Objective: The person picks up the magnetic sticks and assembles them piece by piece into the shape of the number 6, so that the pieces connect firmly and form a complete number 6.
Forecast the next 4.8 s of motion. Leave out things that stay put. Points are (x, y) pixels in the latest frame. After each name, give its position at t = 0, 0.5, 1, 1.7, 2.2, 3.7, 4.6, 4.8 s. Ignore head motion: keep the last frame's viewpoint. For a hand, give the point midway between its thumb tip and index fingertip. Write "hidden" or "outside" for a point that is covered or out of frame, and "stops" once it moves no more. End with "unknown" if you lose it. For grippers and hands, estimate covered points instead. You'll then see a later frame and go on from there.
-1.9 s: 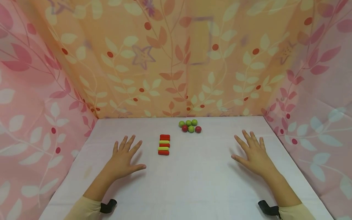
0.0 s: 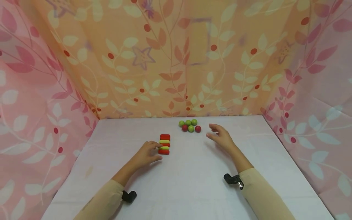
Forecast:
red magnetic stick: (164, 152) (164, 152) (164, 152) (165, 154) (168, 153) (190, 140) (194, 142) (194, 141)
red magnetic ball: (198, 129) (198, 129) (197, 129) (197, 129) (198, 130) (202, 142) stops
left hand: (161, 153) (162, 154) (162, 155) (164, 156) (165, 155) (187, 141) (192, 142) (191, 142)
right hand: (208, 130) (202, 128) (198, 129) (198, 128) (198, 129) (202, 142) stops

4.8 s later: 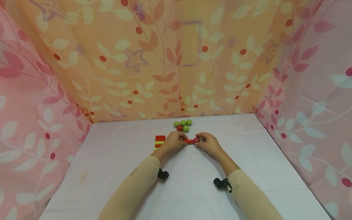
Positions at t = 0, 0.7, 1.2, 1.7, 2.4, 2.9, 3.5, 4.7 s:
red magnetic ball: (180, 128) (180, 128) (180, 128) (180, 128) (180, 129) (180, 128) (177, 130) (180, 142)
left hand: (186, 142) (187, 142) (186, 142) (181, 133) (179, 129) (180, 129) (177, 131) (180, 142)

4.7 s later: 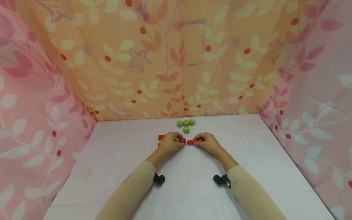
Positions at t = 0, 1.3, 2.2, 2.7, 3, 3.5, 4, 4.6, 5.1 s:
yellow-green magnetic stick: hidden hidden hidden (162, 149) (161, 149) (162, 149) (163, 149) (164, 149) (172, 151)
left hand: (183, 142) (182, 143) (165, 145) (157, 148) (157, 150) (158, 151) (159, 151) (161, 151) (168, 153)

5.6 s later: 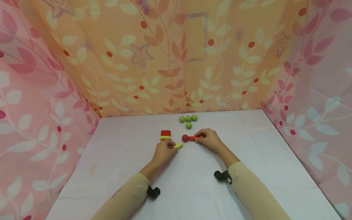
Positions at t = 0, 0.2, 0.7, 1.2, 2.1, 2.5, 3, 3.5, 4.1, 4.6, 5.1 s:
yellow-green magnetic stick: (178, 145) (179, 144) (182, 143) (184, 144) stops
green magnetic ball: (189, 125) (189, 125) (189, 125) (189, 125) (189, 125) (189, 125) (188, 126) (188, 126) (188, 125) (189, 130) (190, 143)
left hand: (175, 148) (177, 147) (180, 147) (183, 149) stops
right hand: (195, 138) (195, 138) (195, 138) (195, 138) (194, 137) (193, 126) (190, 125) (188, 126) (188, 125) (189, 131) (190, 143)

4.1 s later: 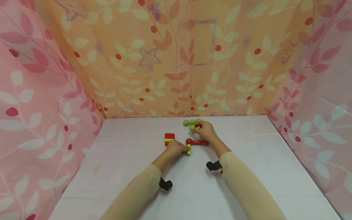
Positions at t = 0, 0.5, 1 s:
green magnetic ball: (193, 128) (194, 133) (195, 146)
right hand: (192, 128) (194, 134) (195, 146)

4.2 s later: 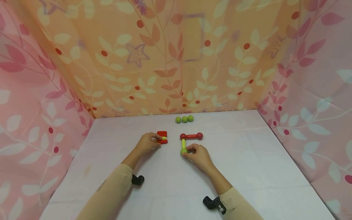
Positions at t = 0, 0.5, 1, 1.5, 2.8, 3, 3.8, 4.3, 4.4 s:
red magnetic stick: (163, 142) (165, 142) (166, 142) (165, 143) (170, 153) (172, 153) (177, 152) (179, 154) (179, 155)
left hand: (160, 143) (162, 145) (163, 145) (162, 146) (168, 156) (170, 156) (176, 157) stops
right hand: (184, 153) (184, 153) (184, 153) (183, 152) (180, 147) stops

